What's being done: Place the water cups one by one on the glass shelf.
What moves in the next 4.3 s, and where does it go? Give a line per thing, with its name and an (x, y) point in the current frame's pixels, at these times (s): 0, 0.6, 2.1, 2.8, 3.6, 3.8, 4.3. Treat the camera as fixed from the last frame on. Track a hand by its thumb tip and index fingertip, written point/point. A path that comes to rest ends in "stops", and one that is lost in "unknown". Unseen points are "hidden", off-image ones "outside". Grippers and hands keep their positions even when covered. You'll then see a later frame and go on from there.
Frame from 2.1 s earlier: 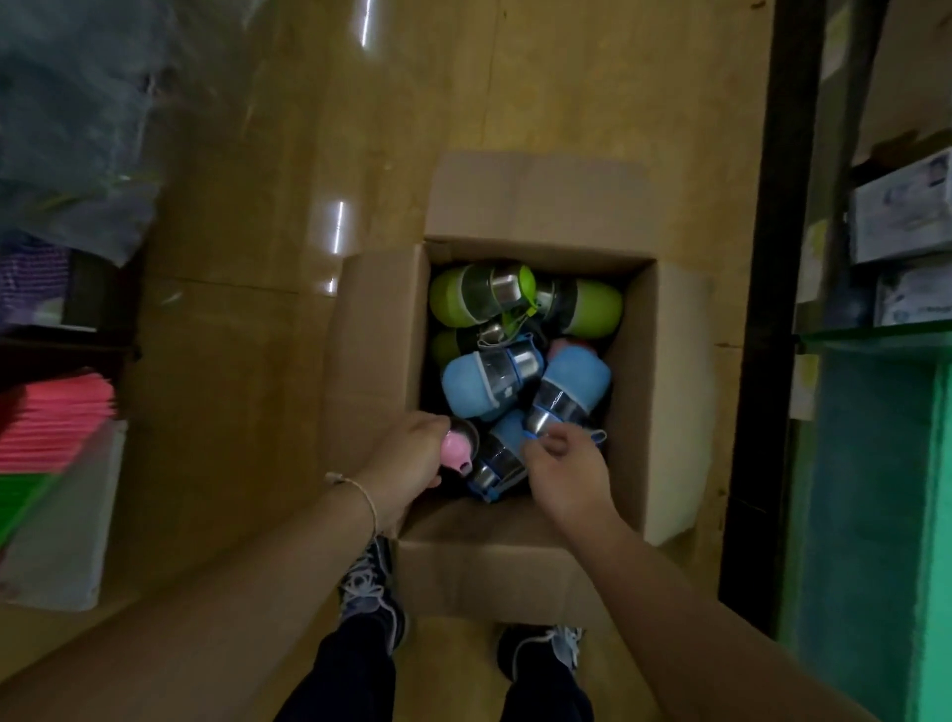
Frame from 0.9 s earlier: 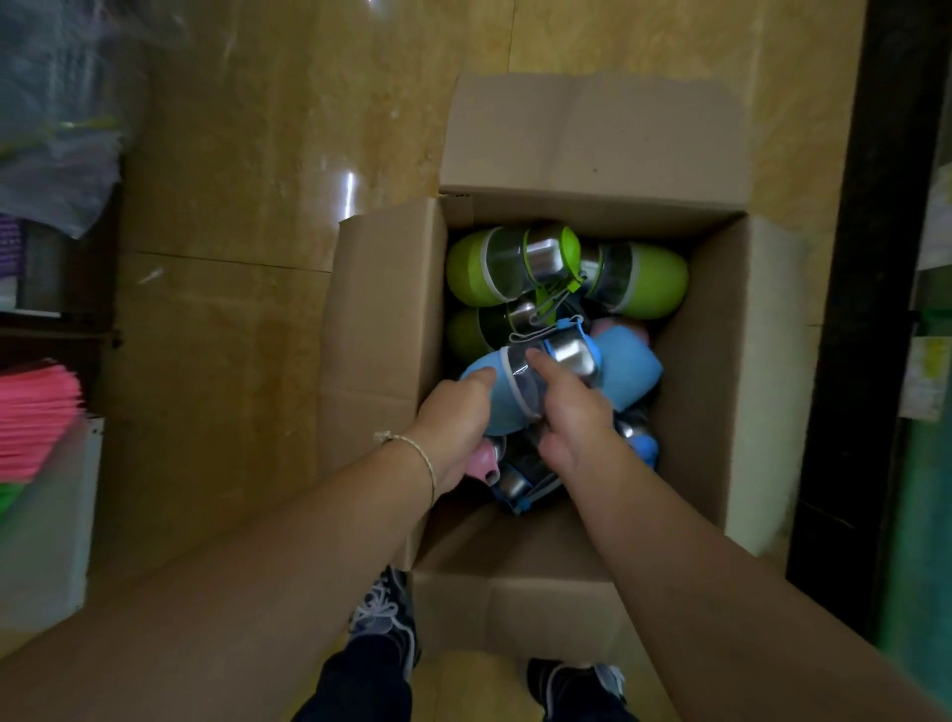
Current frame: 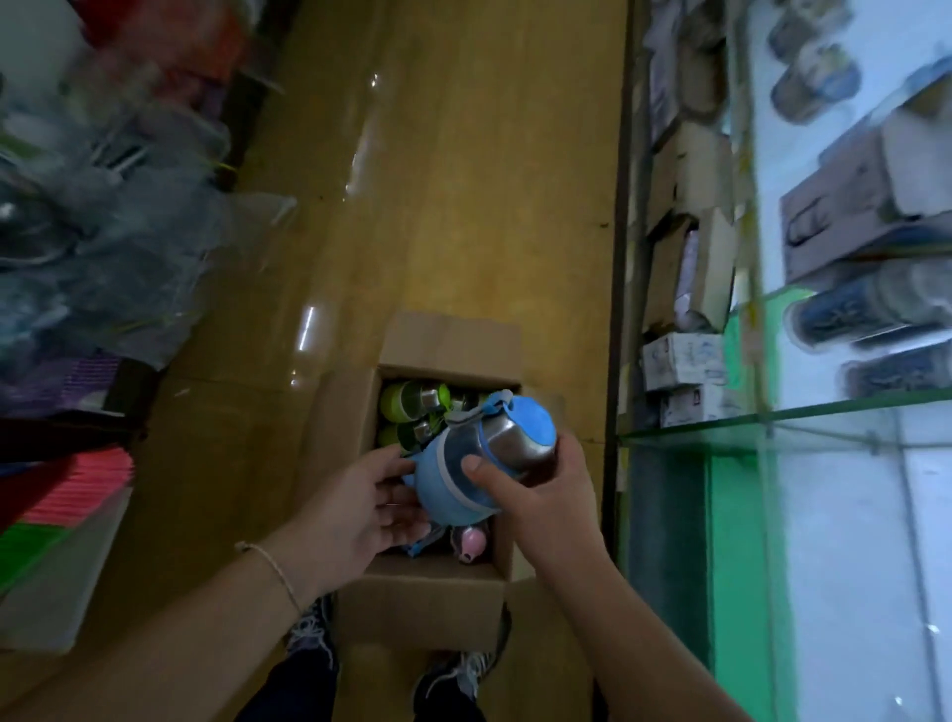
left hand: (400, 451)/(421, 474) (674, 369)/(731, 509) unknown

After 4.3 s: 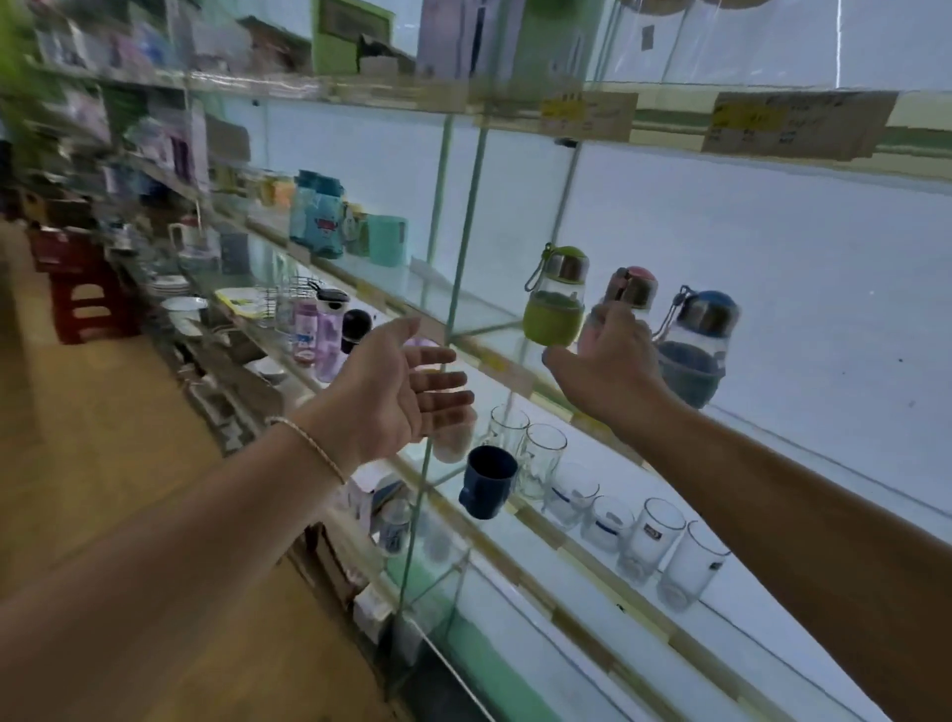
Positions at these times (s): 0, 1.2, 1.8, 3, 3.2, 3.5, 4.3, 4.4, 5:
green-sleeved glass water cup: hidden outside outside outside outside outside outside outside (193, 708)
left hand: (423, 324)/(459, 364) outside outside outside outside outside outside outside outside
right hand: (545, 348)/(586, 319) outside outside outside outside outside outside outside (211, 676)/(232, 635)

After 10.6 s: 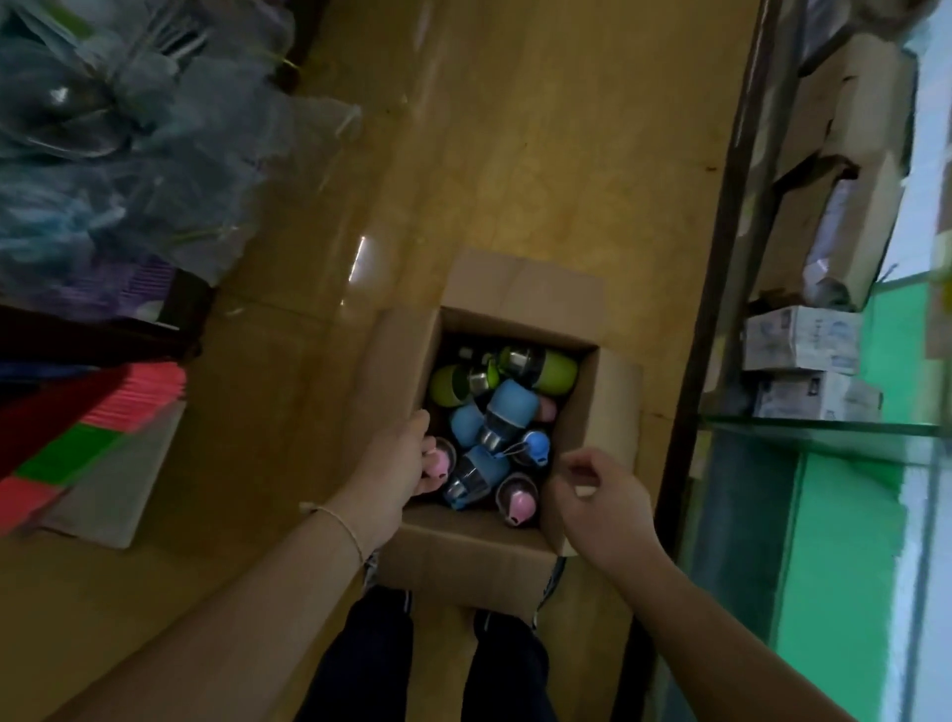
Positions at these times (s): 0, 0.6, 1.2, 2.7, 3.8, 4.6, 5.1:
blue-sleeved glass water cup: (506, 415) (506, 415) (498, 418) (577, 355) hidden hidden hidden
left hand: (427, 412)/(431, 426) (441, 422)/(447, 437) (437, 419)/(439, 428) (518, 366)/(549, 385) unknown
right hand: (556, 474)/(560, 457) (513, 437)/(517, 404) (514, 427)/(487, 389) (553, 430)/(594, 332) unknown

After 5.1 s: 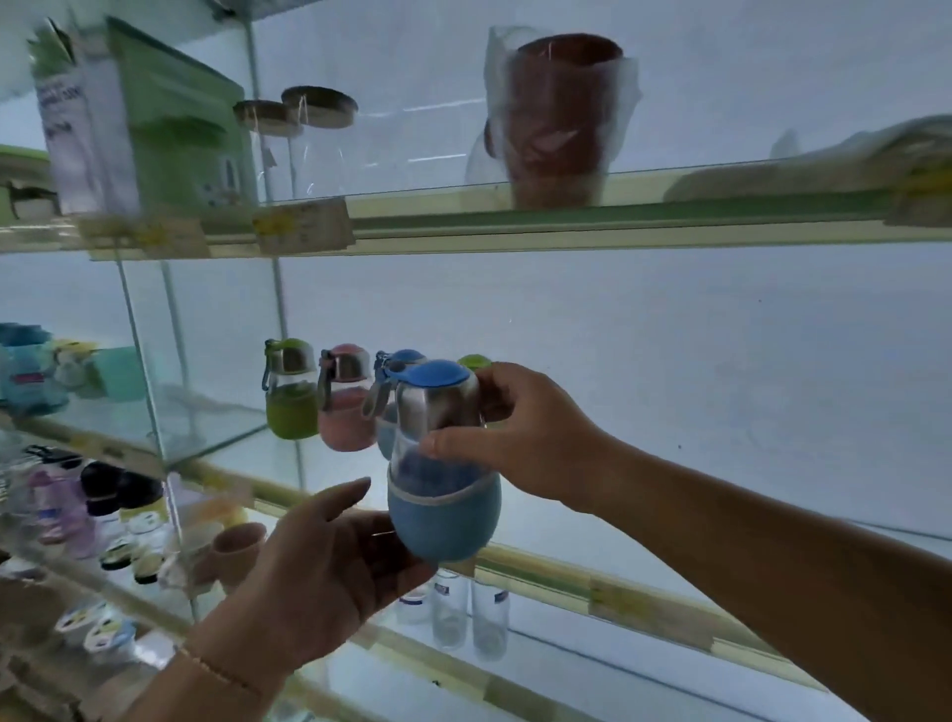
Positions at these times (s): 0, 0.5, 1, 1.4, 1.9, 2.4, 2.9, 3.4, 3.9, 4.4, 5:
blue-sleeved glass water cup: (442, 462) (544, 424) (554, 428) (553, 429) (553, 432) (535, 445) stops
left hand: (378, 483)/(421, 522) (476, 443)/(505, 474) (480, 433)/(499, 466) (492, 431)/(509, 461) (477, 430)/(498, 459) (369, 432)/(397, 449) (86, 516)/(145, 525) outside outside outside outside
right hand: (421, 438)/(451, 401) (534, 401)/(554, 376) (544, 409)/(563, 392) (541, 406)/(562, 396) (539, 408)/(564, 394) (493, 409)/(524, 347) (246, 493)/(278, 432) outside outside outside outside

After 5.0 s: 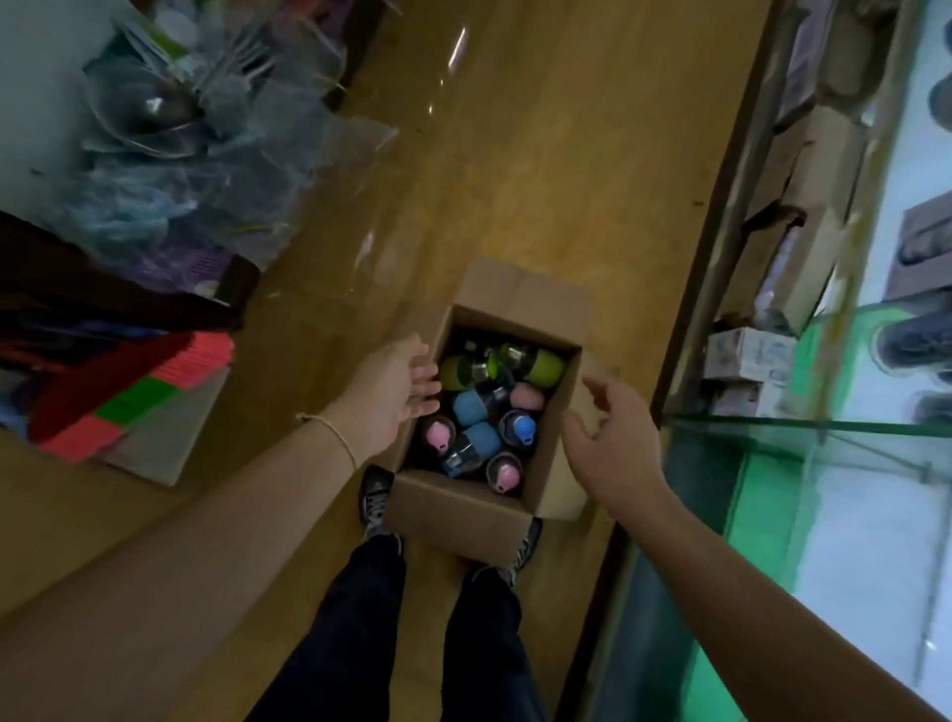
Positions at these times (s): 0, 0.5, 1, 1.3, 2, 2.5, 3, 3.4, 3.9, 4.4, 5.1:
pink-sleeved glass water cup: (439, 433) (439, 433) (435, 431) (436, 430) (475, 413) (538, 393) (802, 291) hidden hidden hidden hidden
left hand: (419, 340)/(432, 351) (420, 402)/(419, 418) (420, 417)/(422, 429) (420, 416)/(426, 428) (433, 389)/(434, 412) (465, 360)/(488, 389) (558, 207)/(575, 242) unknown
right hand: (569, 407)/(578, 382) (461, 449)/(475, 429) (428, 442)/(445, 419) (428, 441)/(445, 417) (480, 423)/(495, 406) (550, 413)/(570, 381) (853, 341)/outside unknown

